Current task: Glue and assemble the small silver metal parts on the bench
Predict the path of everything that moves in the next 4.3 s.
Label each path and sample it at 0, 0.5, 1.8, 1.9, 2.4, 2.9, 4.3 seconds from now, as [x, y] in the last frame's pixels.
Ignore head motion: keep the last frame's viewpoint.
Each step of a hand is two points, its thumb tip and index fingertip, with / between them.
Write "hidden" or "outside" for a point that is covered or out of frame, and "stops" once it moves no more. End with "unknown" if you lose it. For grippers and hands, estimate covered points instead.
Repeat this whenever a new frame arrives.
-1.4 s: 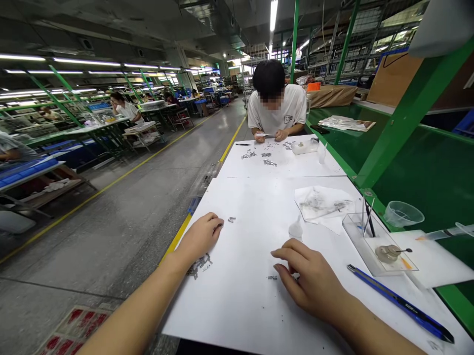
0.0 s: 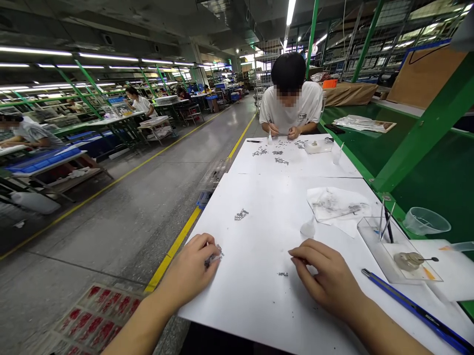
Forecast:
white plastic glue bottle: [307, 229] [307, 229] [329, 226] [335, 220] [345, 248] [338, 248] [338, 249]
left hand: [217, 259]/[219, 259] [227, 261]/[227, 268] [291, 247]/[294, 237] [291, 247]/[294, 237] [293, 254]/[299, 243] stops
right hand: [300, 260]/[291, 258] [323, 239]/[322, 229] [330, 221]/[328, 217] [333, 220]/[329, 215] [332, 249]/[322, 240] [320, 246]/[315, 240] [323, 246]/[315, 240]

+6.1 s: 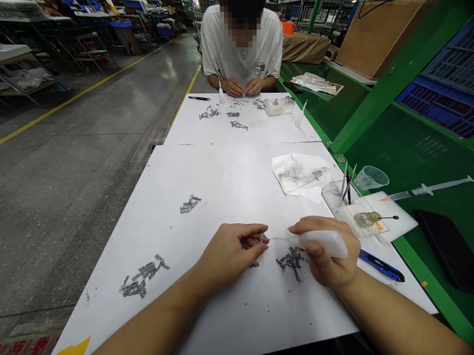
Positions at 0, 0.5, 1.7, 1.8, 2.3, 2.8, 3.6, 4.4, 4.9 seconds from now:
white plastic glue bottle: [324, 244] [339, 229] [280, 203] stops
small silver metal link part: [262, 237] [262, 236] [258, 230] [257, 229] [256, 228] [256, 230] stops
left hand: [264, 245]/[270, 229] [264, 245]/[269, 228] [260, 238]/[265, 226] [259, 237]/[264, 225] [259, 236]/[263, 223] [258, 238]/[264, 222] [258, 235]/[266, 223] [260, 235]/[266, 224] [262, 235]/[267, 217]
right hand: [305, 245]/[291, 236] [339, 222]/[312, 216] [297, 214]/[300, 213] [299, 227]/[299, 228] [299, 233]/[297, 240] [269, 228]/[269, 222] [260, 229]/[264, 228] [260, 230]/[264, 231] [260, 231]/[268, 230]

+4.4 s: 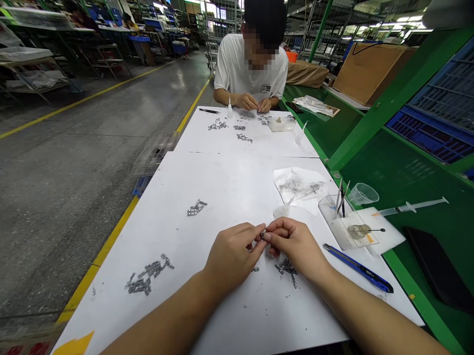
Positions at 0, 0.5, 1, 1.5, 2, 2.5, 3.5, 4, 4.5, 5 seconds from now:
small silver metal link part: [262, 235] [262, 235] [264, 234] [265, 236] [265, 235] [268, 235] [271, 246] [271, 247] [272, 249] [269, 242]
left hand: [263, 239]/[268, 229] [265, 239]/[270, 222] [268, 238]/[267, 228] [267, 240]/[270, 230] [267, 240]/[271, 229] [266, 240]/[274, 228] [271, 250]/[280, 234] [273, 251]/[278, 238] [271, 253]/[278, 235] [269, 247]/[275, 233]
right hand: [263, 234]/[267, 236] [264, 235]/[271, 235] [267, 232]/[271, 233] [267, 235]/[271, 234] [268, 235]/[270, 235] [270, 237]/[269, 236] [274, 243]/[268, 244] [274, 243]/[270, 249] [275, 242]/[268, 249] [272, 237]/[272, 251]

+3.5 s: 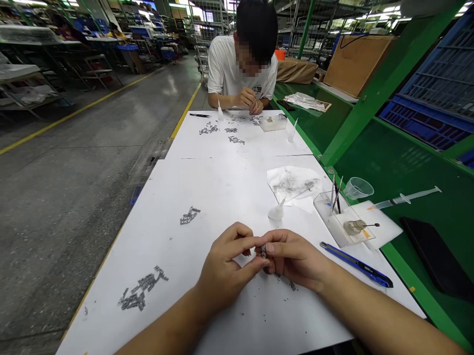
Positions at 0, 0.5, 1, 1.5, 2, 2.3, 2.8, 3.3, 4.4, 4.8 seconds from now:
right hand: [265, 248]/[261, 249] [265, 249]/[263, 254] [266, 248]/[260, 255] [263, 243]/[264, 257] [262, 240]/[265, 256] [262, 240]/[265, 255] [263, 239]/[265, 257] [264, 238]/[265, 252] [264, 240]/[264, 249] [266, 243]/[265, 252]

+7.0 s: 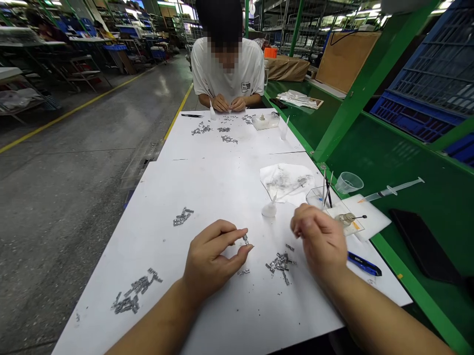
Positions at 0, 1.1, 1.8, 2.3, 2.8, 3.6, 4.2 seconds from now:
thin metal applicator rod with dark knob: [357, 218] hidden [277, 254] [375, 218] [375, 216] [356, 213] [356, 213]
small silver metal link part: [246, 240] [248, 246] [248, 250] [249, 249] [248, 249] [248, 268] [265, 252]
left hand: [246, 243]/[251, 232] [247, 250]/[252, 241] [250, 254]/[252, 242] [248, 252]/[253, 242] [246, 252]/[251, 242] [245, 266]/[255, 257] [251, 270]/[257, 245]

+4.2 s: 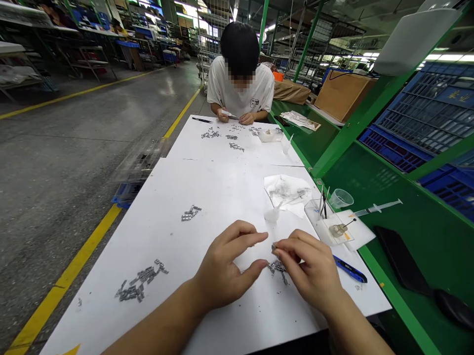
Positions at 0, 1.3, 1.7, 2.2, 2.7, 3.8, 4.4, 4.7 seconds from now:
thin metal applicator rod with dark knob: [349, 223] [349, 223] [349, 223] [349, 223] [349, 223] [349, 223] [354, 223] [383, 227]
small silver metal link part: [274, 247] [260, 237] [262, 242] [264, 244] [262, 240] [267, 243] [264, 250] [265, 250]
left hand: [263, 260]/[272, 238] [254, 240]/[260, 238] [257, 243]/[264, 241] [260, 246]/[267, 244] [260, 244]/[266, 234] [260, 244]/[267, 245] [259, 249]/[266, 252] [259, 251]/[265, 254]
right hand: [278, 252]/[273, 252] [270, 239]/[267, 230] [267, 244]/[262, 239] [273, 244]/[264, 243] [272, 240]/[264, 240] [355, 225]/[358, 216] [356, 221]/[355, 224] [400, 234]/[405, 239]

